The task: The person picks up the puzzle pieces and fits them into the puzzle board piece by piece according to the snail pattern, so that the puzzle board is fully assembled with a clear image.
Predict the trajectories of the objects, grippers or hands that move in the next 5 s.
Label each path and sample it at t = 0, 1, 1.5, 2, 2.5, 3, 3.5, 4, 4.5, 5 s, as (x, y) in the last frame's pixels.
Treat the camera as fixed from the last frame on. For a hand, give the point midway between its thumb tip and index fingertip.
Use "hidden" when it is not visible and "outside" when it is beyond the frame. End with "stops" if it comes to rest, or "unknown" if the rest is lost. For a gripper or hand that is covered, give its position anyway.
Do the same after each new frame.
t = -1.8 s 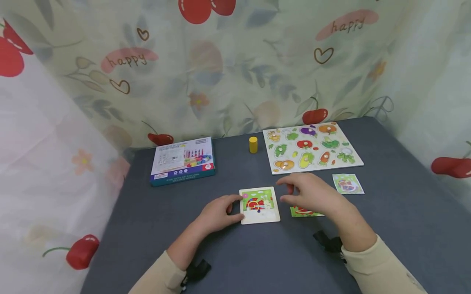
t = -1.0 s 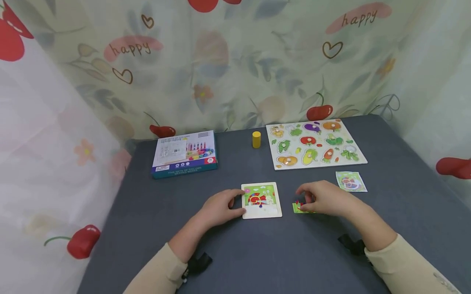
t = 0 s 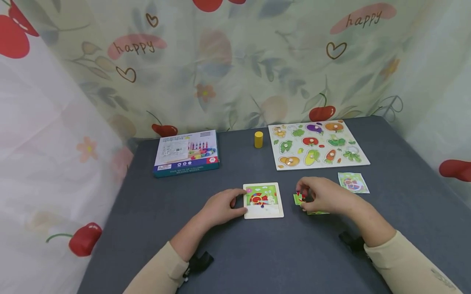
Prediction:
green corner puzzle piece: (300, 198) (266, 197) (254, 204) (252, 207) stops
right hand: (297, 199) (261, 200) (251, 205) (251, 208) (252, 207) (258, 204) (278, 205) (307, 211) (310, 209) (312, 206)

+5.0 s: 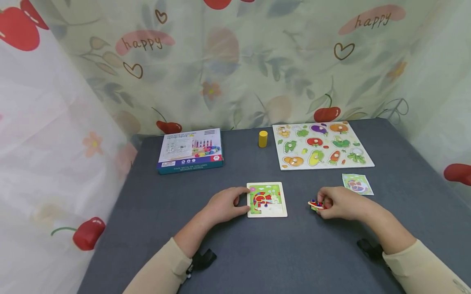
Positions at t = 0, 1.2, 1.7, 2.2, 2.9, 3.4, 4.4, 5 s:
red and purple snail shell puzzle piece: (316, 206) (274, 199) (266, 205) (265, 208) stops
right hand: (316, 207) (278, 199) (269, 205) (267, 207) (269, 212) (278, 207) (322, 208) (325, 206)

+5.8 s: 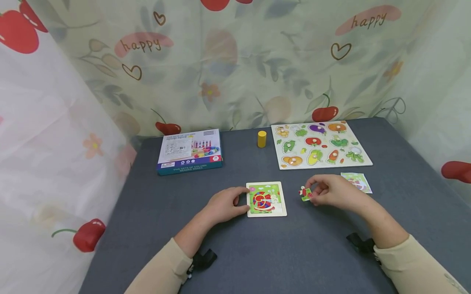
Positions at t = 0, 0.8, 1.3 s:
green and red snail head puzzle piece: (306, 194) (279, 205) (277, 206)
right hand: (306, 193) (279, 203) (276, 205)

